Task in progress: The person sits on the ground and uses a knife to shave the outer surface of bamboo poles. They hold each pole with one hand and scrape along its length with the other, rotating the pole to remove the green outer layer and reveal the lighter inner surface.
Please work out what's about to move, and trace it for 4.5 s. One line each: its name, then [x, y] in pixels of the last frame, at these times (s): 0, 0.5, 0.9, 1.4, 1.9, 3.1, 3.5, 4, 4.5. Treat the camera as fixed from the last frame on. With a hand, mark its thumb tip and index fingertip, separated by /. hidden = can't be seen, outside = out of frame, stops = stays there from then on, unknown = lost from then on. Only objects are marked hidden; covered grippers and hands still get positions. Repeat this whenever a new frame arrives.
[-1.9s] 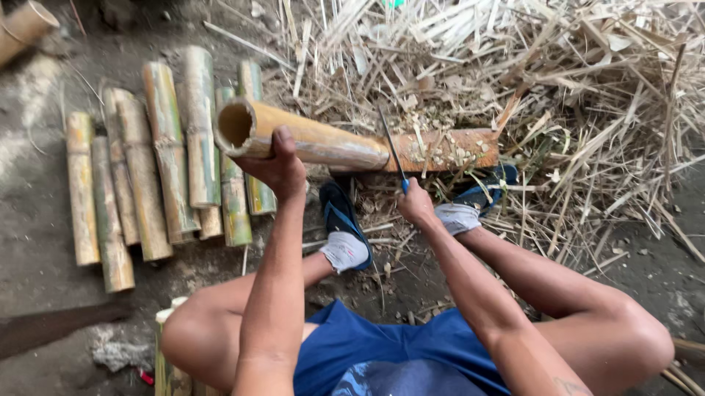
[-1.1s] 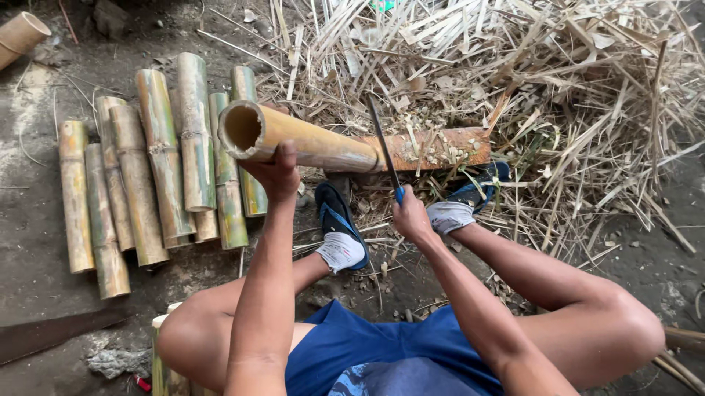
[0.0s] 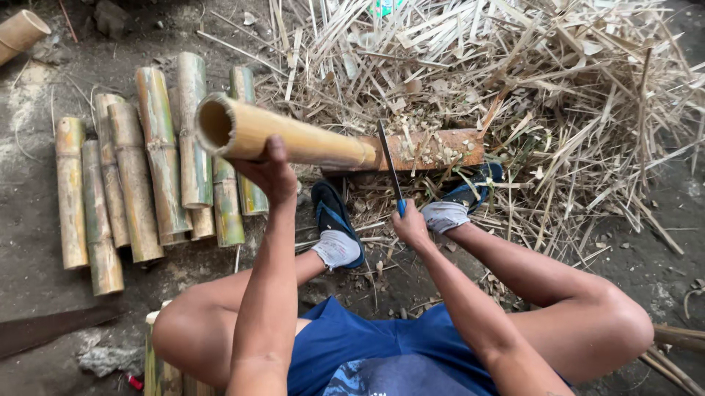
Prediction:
long knife with blue handle: [391, 171] [369, 149] [375, 160] [328, 145] [351, 149] [338, 137] [374, 151] [365, 143] [387, 159]
left hand: [278, 137]/[212, 120] [282, 127]/[252, 111] [279, 130]/[246, 110] [285, 125]/[228, 119] [286, 119]/[224, 122] [275, 131]/[222, 123] [276, 135]/[221, 115] [272, 142]/[238, 112] [256, 139]/[215, 129]
right hand: [395, 210]/[404, 204] [377, 180]/[380, 175] [380, 191]/[385, 182] [360, 188]/[364, 183] [365, 189]/[372, 182] [362, 195]/[369, 183] [383, 192]/[393, 186] [373, 186]/[382, 181] [397, 198]/[405, 193]

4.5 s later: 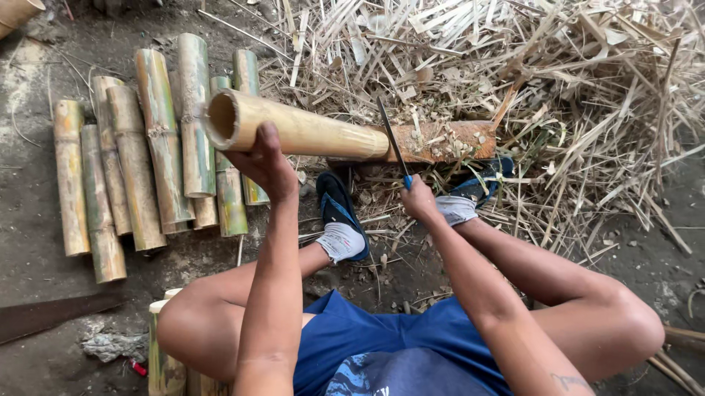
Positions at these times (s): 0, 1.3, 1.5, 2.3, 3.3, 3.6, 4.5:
long knife with blue handle: [395, 148] [371, 130] [332, 133] [393, 148] [397, 146] [372, 126] [370, 149]
left hand: [266, 127]/[221, 114] [286, 138]/[239, 100] [287, 129]/[231, 95] [258, 125]/[200, 108] [269, 138]/[231, 103] [290, 132]/[228, 115] [288, 121]/[228, 107]
right hand: [404, 189]/[412, 183] [386, 186]/[394, 181] [370, 185]/[375, 180] [401, 189]/[411, 181] [408, 185]/[415, 180] [387, 185]/[393, 181] [388, 190]/[394, 179]

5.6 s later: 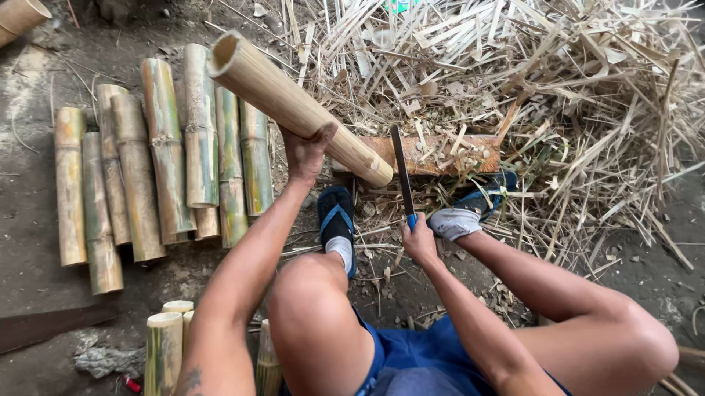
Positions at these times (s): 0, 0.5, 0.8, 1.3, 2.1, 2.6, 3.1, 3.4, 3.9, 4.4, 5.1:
pale yellow bamboo pole: [303, 113] [300, 104] [304, 102] [284, 105] [277, 106] [271, 111] [267, 113] stops
long knife with blue handle: [404, 181] [396, 169] [392, 171] [370, 146] [375, 125] [377, 125] [379, 124] [373, 142] [378, 155] [382, 121] [373, 144]
left hand: [332, 127]/[285, 94] [336, 128]/[294, 107] [347, 130]/[299, 108] [331, 132]/[290, 111] [327, 131]/[284, 113] [327, 136]/[291, 119] [320, 139]/[292, 120] [321, 143]/[297, 125] [318, 146]/[286, 125] [324, 136]/[282, 120] [322, 137]/[274, 124]
right hand: [403, 223]/[415, 218] [396, 213]/[407, 210] [396, 209]/[405, 205] [383, 185]/[389, 181] [383, 180]/[390, 172] [387, 183]/[396, 174] [387, 177]/[395, 170] [386, 186]/[395, 178] [389, 195]/[397, 191] [392, 179]/[400, 169] [387, 184]/[394, 184]

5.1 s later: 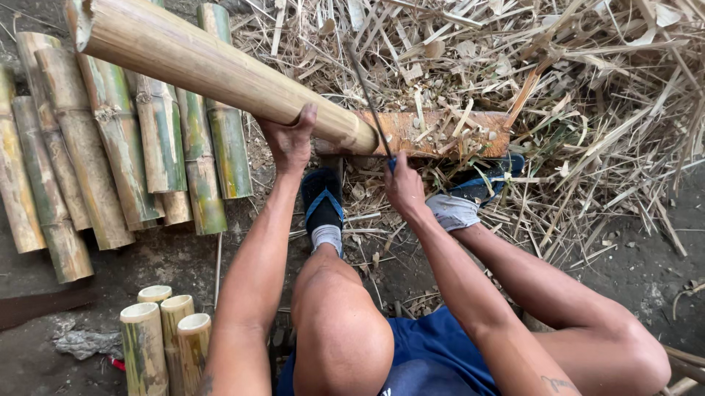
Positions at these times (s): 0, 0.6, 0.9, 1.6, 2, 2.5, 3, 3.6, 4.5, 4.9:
pale yellow bamboo pole: [242, 82] [249, 82] [244, 89] [242, 85] [244, 90] [243, 93] [244, 94] [255, 86] stops
long knife with blue handle: [374, 114] [382, 119] [385, 92] [381, 98] [378, 118] [376, 123] [375, 124] [390, 101] [405, 91] [405, 84]
left hand: [315, 114]/[253, 91] [317, 118]/[274, 90] [311, 121]/[276, 95] [313, 117]/[250, 94] [316, 120]/[254, 94] [311, 125]/[263, 95] [311, 127]/[262, 96] [314, 112]/[251, 86] [314, 114]/[263, 89] [311, 116]/[275, 88]
right hand: [388, 164]/[397, 162] [391, 164]/[400, 158] [396, 159]/[404, 153] [395, 168]/[405, 162] [392, 165]/[398, 163] [388, 167]/[398, 161] [387, 172]/[398, 167] [401, 167]/[409, 155] [405, 155]/[412, 151] [413, 155]/[421, 149]

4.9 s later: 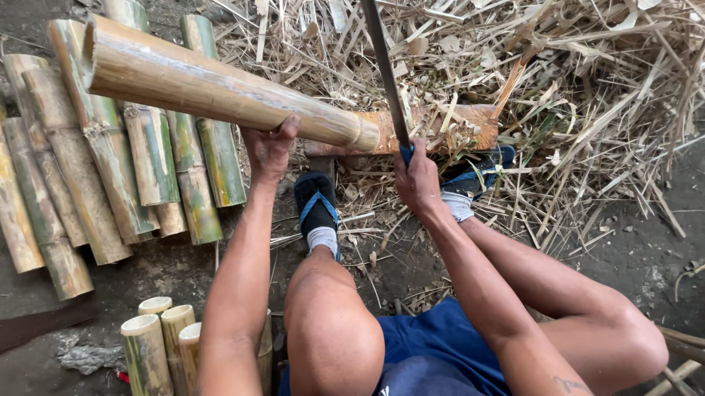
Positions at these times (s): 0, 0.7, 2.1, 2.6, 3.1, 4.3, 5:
pale yellow bamboo pole: [242, 97] [248, 99] [238, 95] [238, 93] [238, 95] [231, 88] [235, 85]
long knife with blue handle: [390, 86] [378, 120] [377, 107] [372, 116] [375, 112] [372, 124] [370, 94]
left hand: [295, 121]/[259, 96] [306, 130]/[279, 99] [298, 118]/[233, 91] [299, 118]/[245, 87] [298, 123]/[252, 89] [301, 117]/[233, 89] [305, 110]/[230, 94]
right hand: [401, 157]/[408, 151] [393, 164]/[402, 159] [387, 155]/[398, 154] [389, 163]/[399, 159] [389, 161]/[396, 160] [386, 175]/[393, 168] [380, 154]/[388, 149]

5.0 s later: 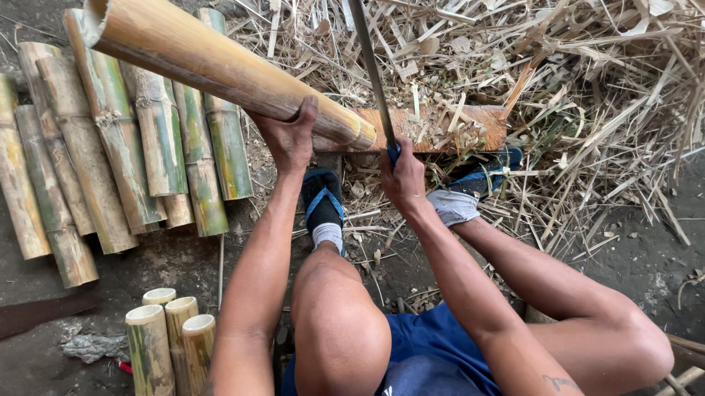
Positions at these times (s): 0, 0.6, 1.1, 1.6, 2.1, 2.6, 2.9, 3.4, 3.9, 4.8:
pale yellow bamboo pole: [245, 79] [239, 79] [231, 84] [235, 86] [234, 85] [231, 77] [233, 88] [232, 98] [227, 75] [231, 79]
long knife with blue handle: [378, 90] [374, 93] [371, 96] [377, 95] [364, 113] [391, 90] [371, 118] [373, 119] [383, 86] [375, 88]
left hand: [313, 106]/[239, 88] [306, 112]/[256, 81] [302, 114]/[251, 86] [300, 117]/[272, 91] [304, 123]/[266, 88] [307, 115]/[248, 89] [305, 120]/[254, 96] [293, 123]/[242, 98] [297, 108]/[257, 82] [299, 119]/[282, 97]
right hand: [386, 151]/[394, 146] [387, 155]/[395, 151] [385, 160]/[391, 158] [387, 158]/[397, 152] [384, 165]/[392, 161] [394, 162]/[406, 150] [382, 166]/[391, 159] [382, 170]/[391, 165] [385, 148]/[396, 141] [384, 154]/[395, 147]

